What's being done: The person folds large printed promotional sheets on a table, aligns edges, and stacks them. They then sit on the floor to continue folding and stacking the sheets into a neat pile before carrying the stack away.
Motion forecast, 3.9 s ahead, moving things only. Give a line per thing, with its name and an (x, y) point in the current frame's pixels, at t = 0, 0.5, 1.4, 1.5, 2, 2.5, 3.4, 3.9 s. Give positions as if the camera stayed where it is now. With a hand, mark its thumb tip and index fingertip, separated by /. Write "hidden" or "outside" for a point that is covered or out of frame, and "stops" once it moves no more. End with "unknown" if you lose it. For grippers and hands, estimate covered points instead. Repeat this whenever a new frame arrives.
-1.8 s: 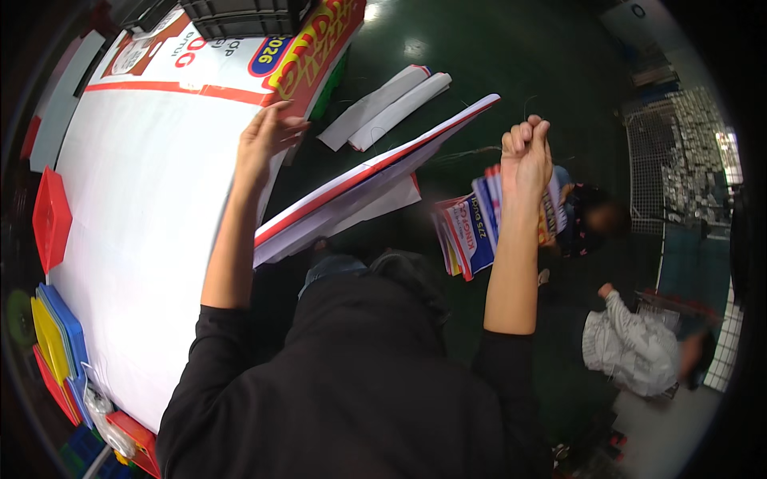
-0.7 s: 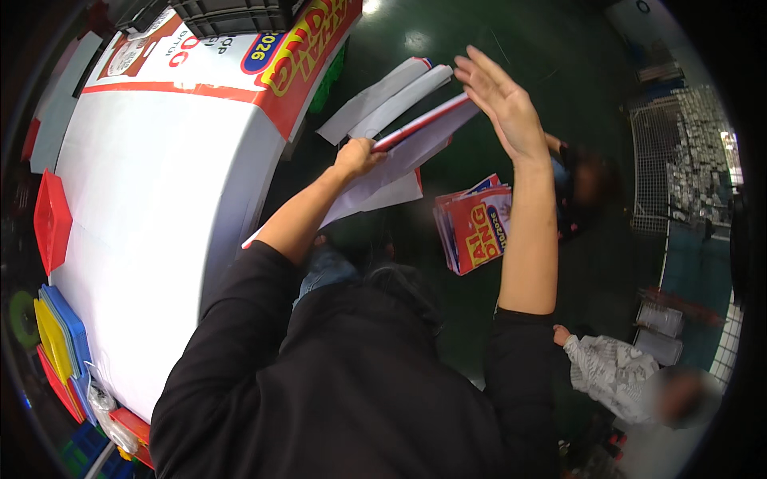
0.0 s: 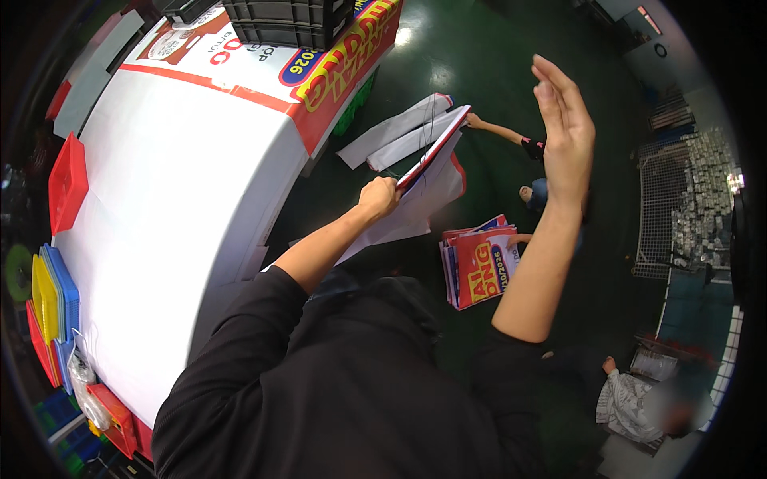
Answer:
large printed promotional banner: (407, 198) (405, 213) (398, 210) (401, 218) (384, 208) (369, 201) (378, 211) (348, 190)
thin metal wire: (429, 126) (413, 176) (514, 232) (510, 232) (521, 230) (537, 227) hidden hidden
left hand: (402, 191)/(394, 190) (401, 194)/(395, 194) (384, 197)/(380, 193) (390, 207)/(387, 200) (344, 207)/(340, 204) (334, 194)/(330, 192) (362, 193)/(359, 207) (281, 150)/(283, 159)
right hand: (540, 80)/(535, 58) (396, 186)/(384, 160) (476, 208)/(465, 194) (484, 195)/(476, 178) (637, 204)/(647, 185) (664, 216)/(642, 211) (433, 217)/(418, 218) (539, 292)/(527, 291)

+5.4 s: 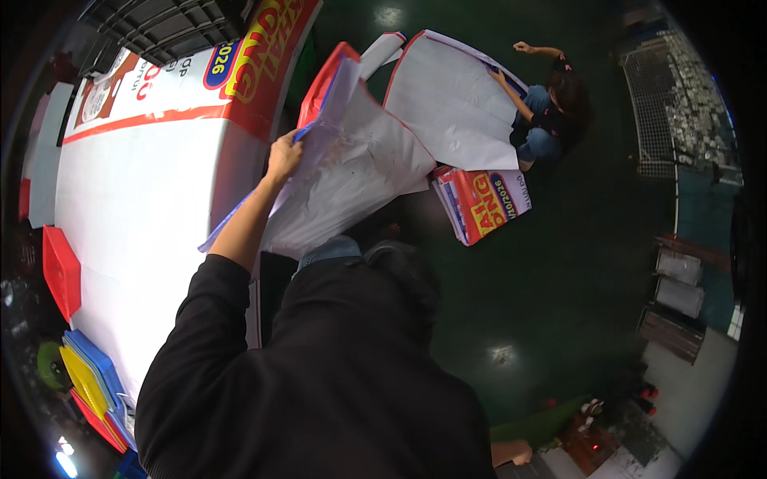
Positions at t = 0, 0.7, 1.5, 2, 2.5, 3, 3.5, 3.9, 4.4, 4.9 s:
large printed promotional banner: (342, 162) (359, 218) (408, 197) (404, 144) (379, 164) (399, 166) (416, 161) (409, 159) (418, 144) (415, 136)
thin metal wire: hidden hidden hidden (395, 134) (334, 207) (263, 249) (228, 354) (361, 289) (418, 406) hidden
left hand: (300, 141)/(303, 133) (392, 263)/(387, 248) (332, 113)/(319, 111) (407, 188)/(415, 176) (386, 215)/(400, 190) (331, 249)/(345, 228) (113, 430)/(108, 437) (237, 454)/(225, 449) outside (373, 364)/(369, 361)
right hand: (520, 413)/(514, 411) (399, 218)/(405, 216) (471, 257)/(475, 256) (442, 160)/(429, 168) (405, 146)/(402, 149) (472, 100)/(468, 101) (519, 115)/(515, 115) (480, 77)/(476, 76) (482, 43)/(471, 39) (487, 45)/(475, 41)

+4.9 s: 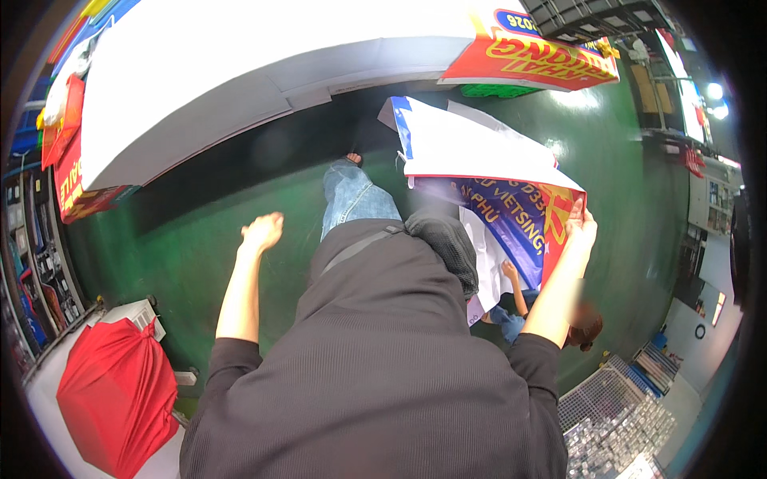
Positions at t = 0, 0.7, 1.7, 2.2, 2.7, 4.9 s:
large printed promotional banner: (491, 180) (505, 200) (543, 224) (545, 244) (433, 216) (280, 197)
left hand: (279, 221)/(277, 217) (478, 158)/(479, 152) (416, 214)/(447, 179) (381, 207)/(390, 199) (363, 133)/(368, 131) (214, 95)/(216, 103)
right hand: (585, 211)/(584, 202) (517, 194)/(559, 162) unknown

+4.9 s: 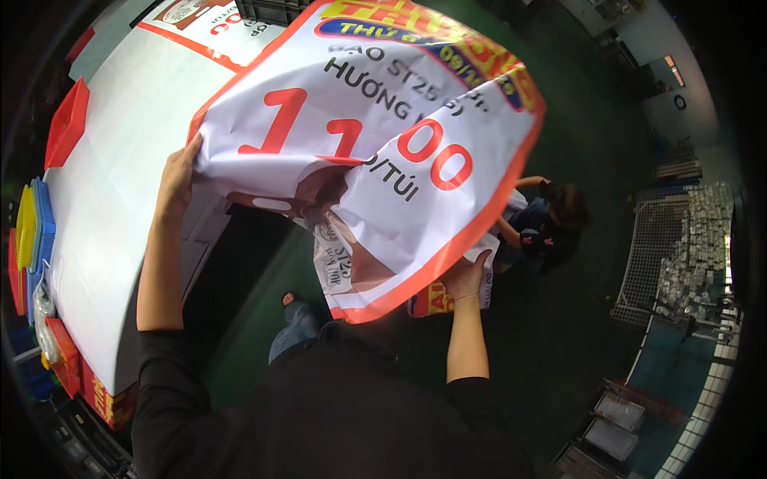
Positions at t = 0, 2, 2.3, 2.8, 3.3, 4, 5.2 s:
large printed promotional banner: (366, 168) (557, 216) (520, 153) (513, 82) (546, 61) (510, 85) (447, 65)
left hand: (197, 139)/(208, 151) (449, 93)/(479, 109) outside unknown
right hand: (493, 245)/(448, 230) (712, 317)/(708, 305) (701, 309)/(694, 302) (687, 265)/(678, 254) (679, 258)/(681, 242) (714, 255)/(707, 241) (618, 217)/(611, 209)

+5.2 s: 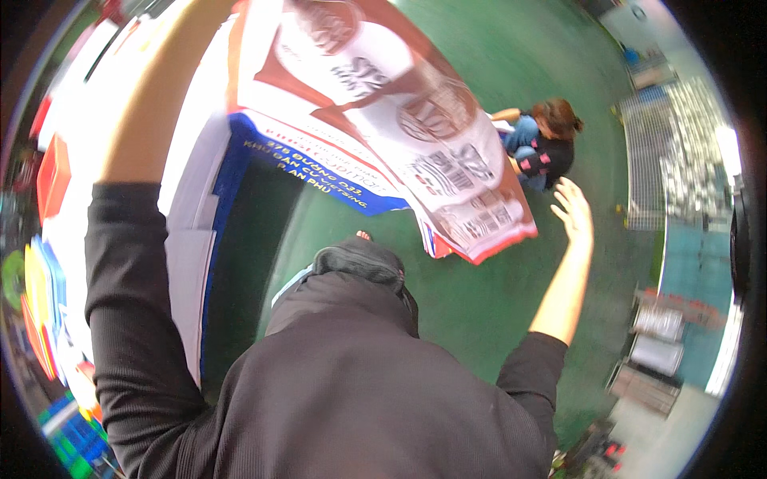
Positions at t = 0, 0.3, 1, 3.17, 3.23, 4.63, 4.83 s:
large printed promotional banner: (372, 120) (371, 104) (488, 59) (134, 296) (137, 293) (119, 212) (136, 240)
right hand: (572, 187)/(565, 181) (545, 233)/(534, 240) unknown

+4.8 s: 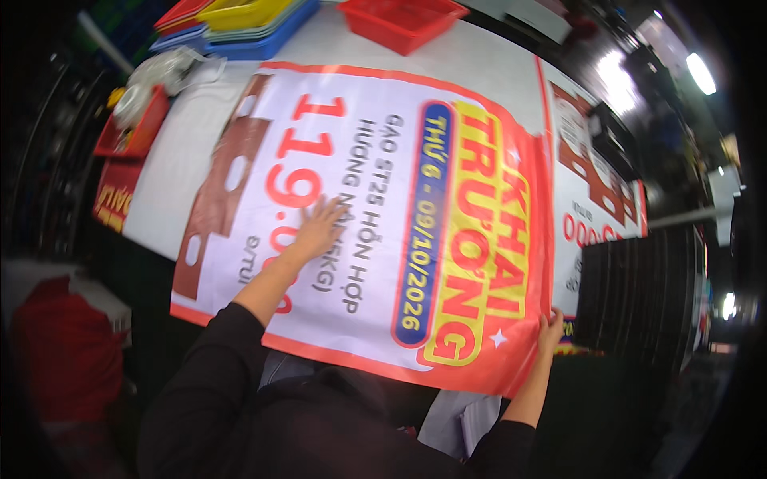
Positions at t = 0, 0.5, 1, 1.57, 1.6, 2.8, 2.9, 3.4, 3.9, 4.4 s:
large printed promotional banner: (372, 222) (354, 225) (365, 220) (295, 204) (294, 203) (386, 236) (360, 237) (305, 210) (318, 201) (322, 197)
left hand: (342, 229)/(344, 206) (226, 189)/(213, 172) (367, 271)/(383, 250) (280, 192)/(288, 190) (268, 195)/(276, 192) (413, 285)/(429, 264) (412, 275)/(426, 251) (259, 189)/(272, 194) (258, 172)/(256, 172) (270, 159)/(270, 141)
right hand: (543, 316)/(553, 311) (538, 321)/(540, 327) (593, 278)/(576, 269) (237, 196)/(247, 177) (242, 186)/(253, 166) (564, 285)/(561, 254) (469, 260)/(472, 213) (247, 216)/(257, 200) (369, 264)/(387, 253) (388, 220)/(407, 205)

